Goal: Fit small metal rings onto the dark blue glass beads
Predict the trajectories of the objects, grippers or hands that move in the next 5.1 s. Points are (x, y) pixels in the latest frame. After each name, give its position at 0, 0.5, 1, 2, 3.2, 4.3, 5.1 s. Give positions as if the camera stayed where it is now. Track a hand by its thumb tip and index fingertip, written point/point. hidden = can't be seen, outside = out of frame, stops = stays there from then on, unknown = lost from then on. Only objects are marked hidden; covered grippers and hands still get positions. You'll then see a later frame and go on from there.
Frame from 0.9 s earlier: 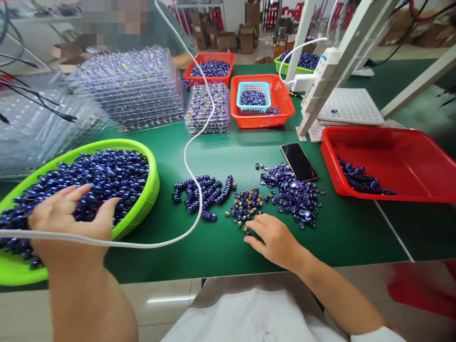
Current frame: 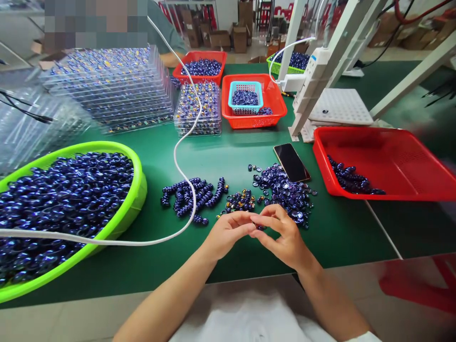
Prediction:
left hand: (257, 226)/(260, 218) (258, 223)/(259, 217) (253, 228)/(255, 210) (210, 216)/(216, 214) (263, 215)/(262, 205) (262, 222)/(271, 215) (260, 216)/(260, 213)
right hand: (260, 230)/(254, 218) (265, 223)/(260, 220) (260, 226)/(256, 224) (260, 229)/(258, 232) (266, 226)/(264, 227) (265, 218)/(268, 220) (269, 218)/(266, 216)

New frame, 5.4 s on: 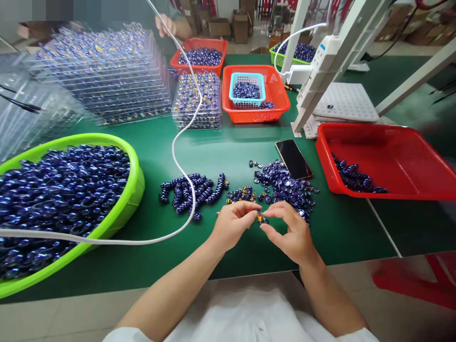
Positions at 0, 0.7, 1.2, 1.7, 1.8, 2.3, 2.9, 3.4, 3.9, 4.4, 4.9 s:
small gold metal ring piece: (261, 219) (263, 215) (262, 217) (266, 214) (266, 214) (266, 213) hidden hidden (271, 217) hidden hidden
left hand: (262, 214)/(261, 210) (263, 215)/(264, 209) (261, 216)/(262, 211) (263, 215)/(265, 209) (263, 215)/(265, 210) (268, 220)/(268, 210) (268, 221)/(267, 214) (269, 223)/(268, 214) (267, 222)/(268, 212) stops
right hand: (265, 224)/(265, 217) (267, 218)/(263, 212) (266, 218)/(261, 215) (270, 212)/(267, 215) (270, 212)/(267, 215) (270, 213)/(268, 212) (270, 222)/(266, 219) stops

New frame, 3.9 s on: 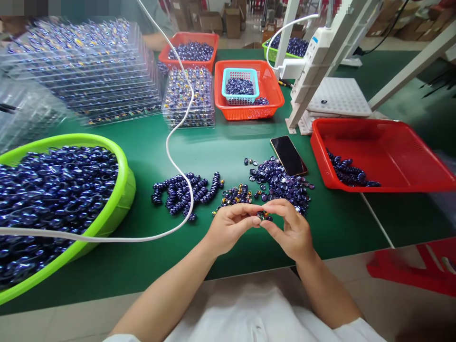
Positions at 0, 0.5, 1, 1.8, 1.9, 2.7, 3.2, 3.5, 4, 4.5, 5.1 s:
right hand: (265, 222)/(265, 210) (265, 218)/(266, 217) (265, 219)/(263, 218) (266, 219)/(264, 221) (267, 219)/(266, 221) (278, 217)/(276, 219) (279, 215)/(281, 216) (277, 214)/(281, 205) (272, 215)/(271, 213) (270, 212)/(269, 212) (271, 214)/(271, 216)

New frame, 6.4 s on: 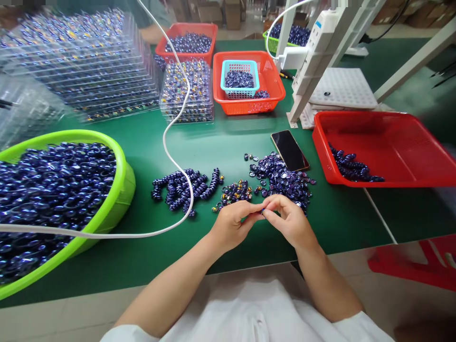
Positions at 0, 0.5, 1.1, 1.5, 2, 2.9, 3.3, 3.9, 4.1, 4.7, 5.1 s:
left hand: (260, 215)/(269, 209) (262, 213)/(265, 203) (257, 206)/(256, 203) (258, 208)/(257, 204) (256, 209)/(261, 201) (255, 206)/(258, 206) (258, 208)/(260, 206) (259, 210)/(263, 207) (258, 212)/(263, 207) (256, 212)/(264, 207) (260, 212)/(263, 206)
right hand: (265, 211)/(267, 214) (265, 207)/(267, 209) (263, 213)/(262, 212) (261, 216)/(258, 214) (263, 209)/(261, 211) (265, 218)/(250, 220) (267, 216)/(261, 213) (267, 214)/(262, 209) (268, 214)/(263, 209) (268, 213)/(260, 210) (269, 210)/(266, 209)

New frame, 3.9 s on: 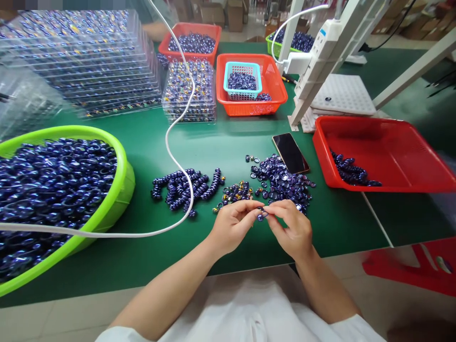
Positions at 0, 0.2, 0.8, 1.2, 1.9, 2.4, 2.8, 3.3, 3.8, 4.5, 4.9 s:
dark blue bead: (261, 216) (261, 215) (260, 215) (264, 215) (267, 218) (257, 207) (254, 204) (259, 211) (255, 207) (260, 210) (268, 212)
dark blue bead cap: hidden hidden hidden hidden hidden (271, 204) (269, 205) (266, 206) (261, 206) (262, 206) (266, 208)
left hand: (260, 212)/(265, 209) (260, 213)/(264, 208) (258, 213)/(266, 209) (261, 214)/(265, 208) (263, 217)/(267, 214) (258, 207)/(259, 203) (257, 203)/(257, 199) (262, 210)/(262, 205) (259, 207)/(259, 202) (262, 209)/(261, 202) (263, 214)/(267, 207)
right hand: (269, 215)/(264, 211) (269, 215)/(265, 211) (270, 215)/(262, 211) (270, 212)/(267, 211) (274, 210)/(271, 212) (277, 208)/(273, 206) (273, 203)/(272, 204) (272, 208)/(266, 208) (268, 212)/(262, 207) stops

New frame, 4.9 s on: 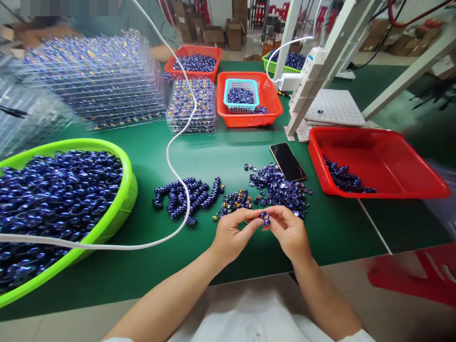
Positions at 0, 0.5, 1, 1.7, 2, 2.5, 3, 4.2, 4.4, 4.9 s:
left hand: (261, 221)/(265, 214) (259, 221)/(267, 216) (260, 218)/(262, 217) (268, 233)/(269, 214) (269, 235)/(269, 222) (249, 239)/(248, 220) (75, 201)/(60, 198) (267, 228)/(269, 220) (264, 226)/(267, 218) (258, 229)/(270, 218)
right hand: (266, 218)/(264, 214) (265, 219)/(260, 213) (266, 220)/(262, 214) (263, 226)/(258, 222) (264, 230)/(258, 228) (257, 234)/(247, 222) (263, 199)/(254, 200) (271, 224)/(270, 223) (277, 226)/(270, 214) (264, 224)/(258, 222)

